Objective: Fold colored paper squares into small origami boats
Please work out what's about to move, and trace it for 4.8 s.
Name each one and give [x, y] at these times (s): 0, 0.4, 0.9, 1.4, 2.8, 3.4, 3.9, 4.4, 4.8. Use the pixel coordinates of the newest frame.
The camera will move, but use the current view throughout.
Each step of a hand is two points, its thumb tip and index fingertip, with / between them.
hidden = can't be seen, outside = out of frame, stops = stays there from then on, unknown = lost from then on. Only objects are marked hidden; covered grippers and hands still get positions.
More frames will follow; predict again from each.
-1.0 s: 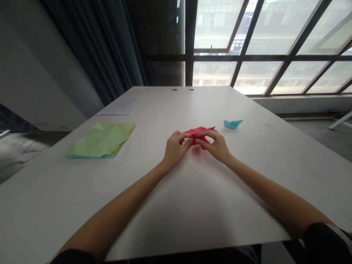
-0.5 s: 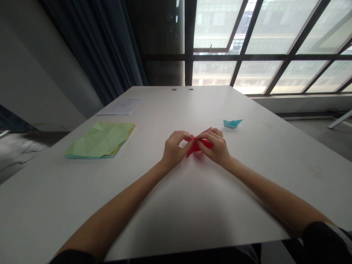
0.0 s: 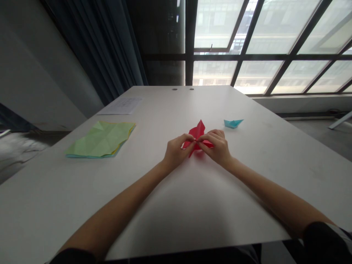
red origami paper: [198, 137] [198, 135] [204, 145] [202, 143] [199, 148] [192, 138] [198, 138] [195, 149] [195, 150]
left hand: [194, 143]/[194, 141] [193, 144]/[195, 142] [194, 144]/[194, 143] [195, 144]/[194, 143] [193, 139]/[191, 134] [180, 128]/[174, 124] [195, 142]/[193, 138] [186, 147]/[186, 143] [186, 150]/[186, 146]
right hand: [199, 141]/[199, 143] [200, 143]/[198, 143] [201, 141]/[199, 141] [202, 139]/[200, 139] [205, 141]/[201, 140] [202, 144]/[198, 129] [205, 133]/[206, 124] [205, 149]/[203, 138] [206, 150]/[204, 144]

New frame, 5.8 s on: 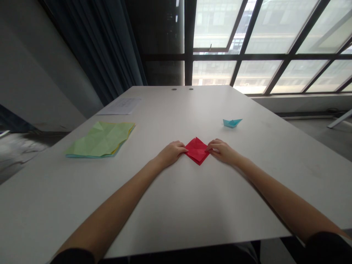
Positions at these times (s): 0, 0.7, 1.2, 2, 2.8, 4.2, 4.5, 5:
left hand: [184, 152]/[189, 154] [202, 168]/[198, 155] [200, 164]/[198, 156] [201, 164]/[199, 161] [202, 164]/[199, 157] [206, 175]/[210, 163] stops
right hand: [210, 151]/[205, 153] [204, 158]/[201, 153] [204, 161]/[201, 161] [205, 162]/[203, 163] [206, 160]/[202, 158] [205, 144]/[204, 136] [203, 145]/[203, 137] [205, 142]/[203, 137]

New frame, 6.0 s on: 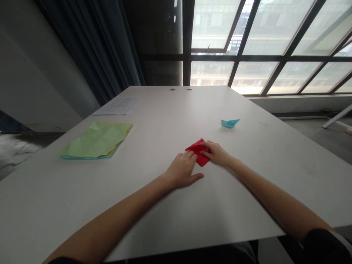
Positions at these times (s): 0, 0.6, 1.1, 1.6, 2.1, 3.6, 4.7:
red origami paper: [200, 153] [200, 152] [199, 152] [199, 152] [200, 152] [194, 140] [197, 153]
left hand: [202, 173]/[199, 160] [195, 159]/[194, 156] [195, 159]/[193, 158] [195, 160]/[195, 160] [197, 159]/[193, 160] [189, 142]/[189, 140] [184, 152]/[191, 153]
right hand: [203, 152]/[198, 148] [207, 156]/[198, 156] [203, 159]/[198, 159] [202, 161]/[201, 157] [207, 152]/[207, 143] [203, 148]/[200, 143] [213, 149]/[207, 148]

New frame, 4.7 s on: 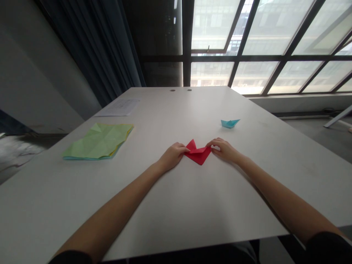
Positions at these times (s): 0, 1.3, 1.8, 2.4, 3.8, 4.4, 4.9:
red origami paper: [197, 153] [195, 152] [195, 154] [205, 158] [201, 160] stops
left hand: [184, 152]/[191, 153] [198, 161]/[197, 155] [199, 162]/[190, 157] [199, 168]/[200, 158] [200, 168]/[196, 158] [196, 171]/[197, 156] [196, 164]/[193, 159]
right hand: [213, 149]/[207, 149] [202, 156]/[195, 153] [207, 152]/[208, 155] [207, 147]/[206, 143] [206, 157]/[200, 158] [200, 164]/[199, 156] [204, 167]/[201, 151]

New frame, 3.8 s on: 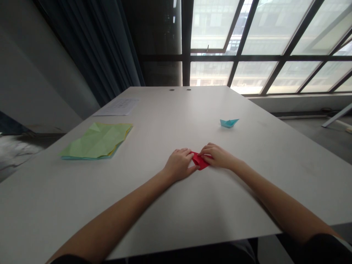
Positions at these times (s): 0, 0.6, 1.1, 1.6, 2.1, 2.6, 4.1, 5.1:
red origami paper: [200, 160] [200, 160] [199, 159] [196, 154] [197, 153] [193, 149] [197, 150] [198, 150]
left hand: [198, 167]/[195, 158] [195, 170]/[196, 156] [195, 163]/[192, 159] [192, 160]/[195, 149] [191, 151]/[194, 151] [195, 150]/[192, 144] [197, 159]/[196, 141] [194, 156]/[194, 142]
right hand: [205, 156]/[198, 158] [199, 163]/[198, 156] [203, 167]/[200, 150] [201, 159]/[198, 149] [209, 144]/[197, 149] [196, 156]/[194, 146] [200, 153]/[193, 146] [205, 150]/[200, 143]

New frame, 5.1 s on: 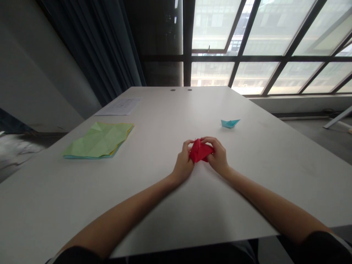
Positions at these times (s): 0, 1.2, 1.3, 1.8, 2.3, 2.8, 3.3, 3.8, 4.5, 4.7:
red origami paper: [200, 150] [195, 153] [197, 154] [198, 151] [197, 155] [196, 155] [196, 155] [199, 146] [193, 153] [193, 153]
left hand: [195, 156]/[195, 142] [196, 153]/[193, 146] [197, 155]/[193, 146] [197, 154]/[195, 149] [197, 151]/[196, 148] [196, 149]/[197, 150] [199, 152]/[198, 147] [193, 144]/[193, 150] [201, 154]/[200, 147] [200, 154]/[199, 148]
right hand: [207, 150]/[202, 143] [201, 147]/[198, 142] [200, 148]/[198, 144] [204, 144]/[203, 143] [202, 149]/[200, 146] [200, 151]/[199, 149] [202, 147]/[201, 147] [209, 141]/[208, 136] [203, 149]/[201, 139] [203, 149]/[201, 141]

